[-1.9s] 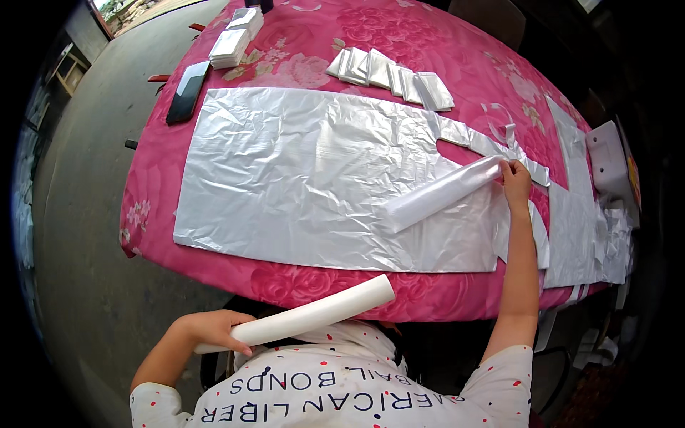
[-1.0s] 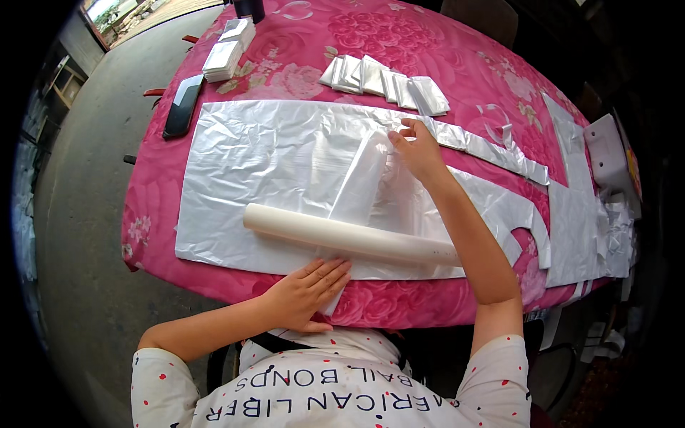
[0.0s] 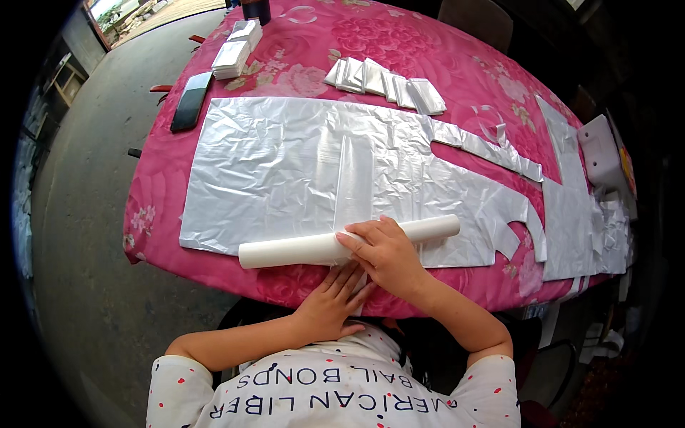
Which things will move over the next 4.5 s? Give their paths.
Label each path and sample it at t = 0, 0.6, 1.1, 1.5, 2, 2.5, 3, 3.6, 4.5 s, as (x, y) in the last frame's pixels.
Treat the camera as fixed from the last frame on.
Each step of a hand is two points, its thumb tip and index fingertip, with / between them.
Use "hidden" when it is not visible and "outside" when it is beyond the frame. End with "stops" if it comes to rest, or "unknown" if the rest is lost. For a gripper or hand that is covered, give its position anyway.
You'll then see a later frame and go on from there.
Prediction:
white plastic tube: (351, 245) (366, 147) stops
thin white plastic apron: (354, 214) (354, 214) (350, 249) (355, 227) (352, 201) (351, 195) (357, 237) (354, 203) (363, 200)
left hand: (365, 328)/(372, 281) (331, 312)/(357, 296) (329, 292)/(353, 271) (337, 249)/(340, 223) (356, 266)/(348, 217) (339, 237)/(344, 207) (334, 261)/(351, 244) (340, 214)/(320, 179) (378, 243)/(360, 182)
right hand: (360, 251)/(345, 231) (376, 188)/(353, 163) (362, 266)/(348, 249) (363, 239)/(359, 230) (362, 221)/(366, 226) (373, 224)/(353, 202) (371, 250)/(357, 239) (365, 208)/(370, 218) (368, 218)/(377, 221)

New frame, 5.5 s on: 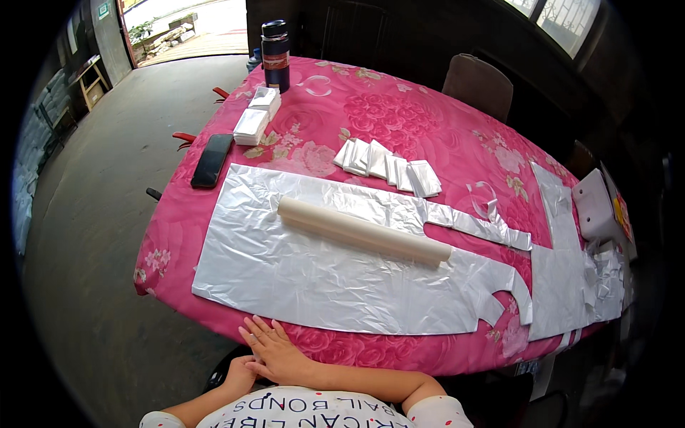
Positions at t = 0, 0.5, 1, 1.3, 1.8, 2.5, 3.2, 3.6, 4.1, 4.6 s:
white plastic tube: (364, 232) (364, 232) (364, 232) (365, 251) (364, 270) (376, 294) (382, 299) (385, 299) (401, 300) (396, 300)
thin white plastic apron: (371, 240) (377, 220) (434, 180) stops
thin white plastic apron: (342, 257) (342, 257) (342, 257) (342, 257) (342, 257) (342, 257) (342, 257) (393, 264) (403, 273) (316, 260)
left hand: (263, 361)/(270, 359) (275, 352)/(277, 335) (279, 346)/(286, 331) (319, 329)/(329, 303) (371, 320)/(375, 278) (383, 341)/(384, 320) (387, 347)/(387, 325) (391, 348)/(391, 327) (417, 332)/(419, 304) (257, 264)/(259, 270)
right hand: (250, 361)/(243, 328) (391, 224)/(392, 220) (420, 202)/(434, 186) (392, 292)/(400, 269) (465, 300)/(478, 286) (438, 297)/(446, 279) (514, 293)/(518, 284) (515, 292)/(518, 292) (436, 318)/(439, 306) (375, 371)/(401, 357)

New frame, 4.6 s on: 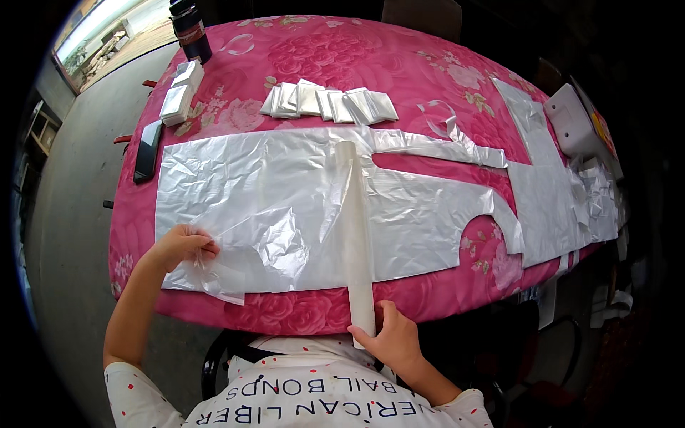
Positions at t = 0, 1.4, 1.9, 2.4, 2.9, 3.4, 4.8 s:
white plastic tube: (358, 244) (365, 247) (365, 247) (365, 247) (365, 247) (367, 248) (173, 249)
thin white plastic apron: (278, 219) (277, 211) (280, 208) (291, 203) (271, 208) (261, 206) (179, 223)
left hand: (208, 238)/(212, 244) (349, 254)/(346, 218) unknown
right hand: (353, 328)/(380, 307) (373, 278)/(385, 279) (407, 133)/(396, 130) (360, 71)/(341, 69) (192, 259)/(183, 219) (382, 257)/(378, 227) (159, 241)/(166, 202)

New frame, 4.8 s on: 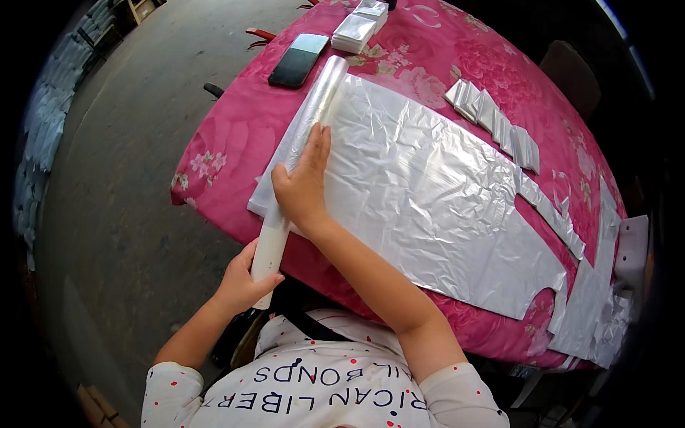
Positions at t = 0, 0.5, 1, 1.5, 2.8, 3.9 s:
white plastic tube: (291, 177) (375, 173) (370, 220) (339, 272) (415, 256) (517, 238)
thin white plastic apron: (300, 150) (384, 143) (395, 180) (379, 249) (436, 224) (434, 224)
left hand: (280, 279)/(270, 240) (344, 296)/(342, 272) (345, 258)/(353, 256) (315, 303)/(321, 309) (401, 274)/(406, 250) (386, 321)/(422, 286)
right hand: (281, 160)/(310, 123) (369, 159)/(368, 139) (354, 221)/(364, 203) (473, 180)/(470, 173) (488, 175)/(485, 175) (511, 253)/(524, 230)

